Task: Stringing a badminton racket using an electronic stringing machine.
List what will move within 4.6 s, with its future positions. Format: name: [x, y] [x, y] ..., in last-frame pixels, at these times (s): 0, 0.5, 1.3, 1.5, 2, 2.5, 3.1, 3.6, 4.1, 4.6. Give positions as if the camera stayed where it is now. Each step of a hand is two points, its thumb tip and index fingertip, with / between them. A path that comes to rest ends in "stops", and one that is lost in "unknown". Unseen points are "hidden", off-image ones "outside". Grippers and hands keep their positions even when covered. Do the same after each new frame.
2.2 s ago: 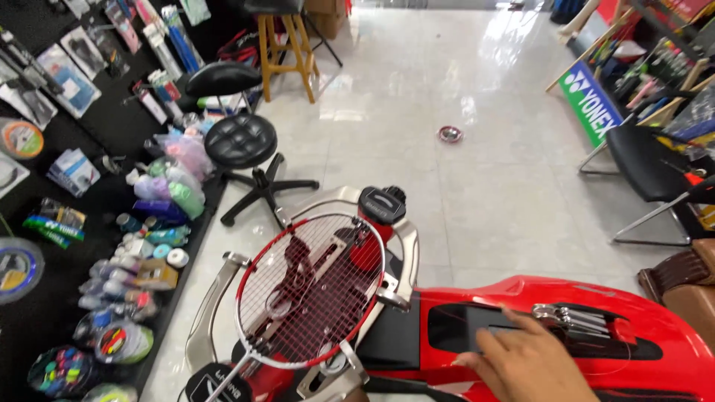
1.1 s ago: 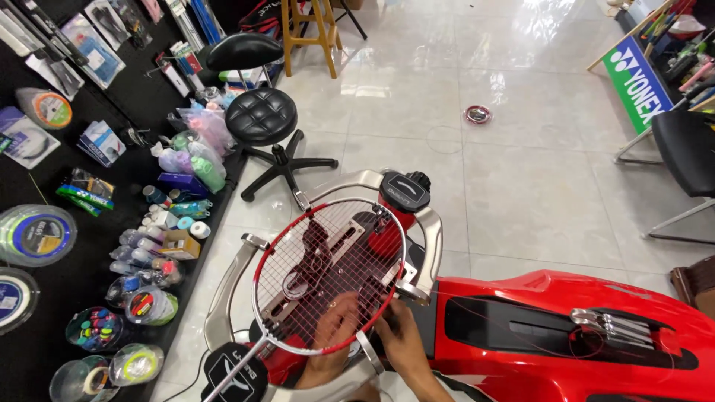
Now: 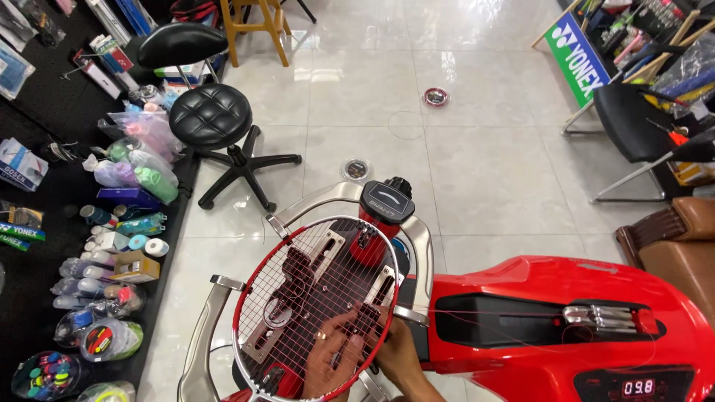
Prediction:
red and white badminton racket: [316, 309] [316, 309] [316, 309] [316, 309] [322, 313] [297, 295] outside [398, 395] [361, 399] outside
silver racket mounting turntable: [313, 322] [313, 322] [313, 322] [313, 322] [307, 320] [277, 297] [397, 379] [354, 354] [351, 353] [324, 355]
thin red racket string: [497, 314] [497, 314] [497, 314] [497, 314] [497, 314] [526, 340] [571, 349] [576, 369] hidden hidden
left hand: [358, 339]/[364, 349] [360, 327]/[364, 317] [341, 344]/[349, 345] [348, 347]/[343, 335] [355, 333]/[344, 318] [345, 379]/[325, 359] outside outside outside/[245, 386] outside
right hand: [361, 332]/[361, 307] [366, 319]/[365, 303] [369, 319]/[368, 301] [370, 322]/[367, 303] [372, 326]/[369, 309] [632, 389]/[637, 368] [662, 352]/[692, 327] [660, 384]/[695, 347] [629, 398]/[607, 371] [448, 282]/[426, 283]

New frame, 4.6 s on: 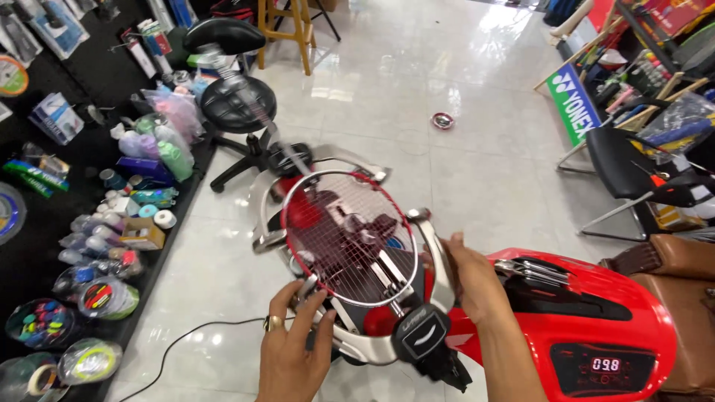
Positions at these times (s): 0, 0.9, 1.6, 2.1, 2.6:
red and white badminton racket: [352, 238] [372, 242] [365, 240] [356, 241] [367, 251]
silver racket mounting turntable: [355, 252] [372, 261] [361, 262] [352, 261] [361, 271]
thin red racket string: hidden [533, 247] [507, 294] [492, 322] [445, 301]
left hand: [331, 315]/[321, 293] [412, 311]/[367, 254] [393, 311]/[365, 275] [388, 313]/[369, 275] [395, 319]/[372, 285]
right hand: [455, 233]/[435, 238] [521, 253]/[501, 248] unknown

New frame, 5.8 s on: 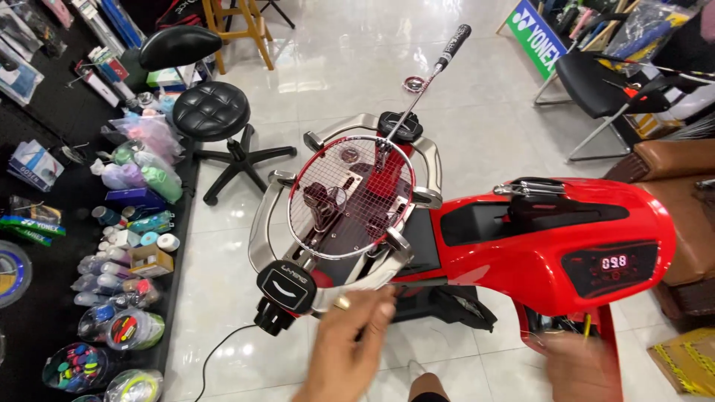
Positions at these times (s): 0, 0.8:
red and white badminton racket: [352, 197] [377, 194]
silver racket mounting turntable: [346, 216] [377, 210]
thin red racket string: [447, 313] [377, 268]
left hand: [383, 303]/[384, 294] [369, 284]/[364, 272]

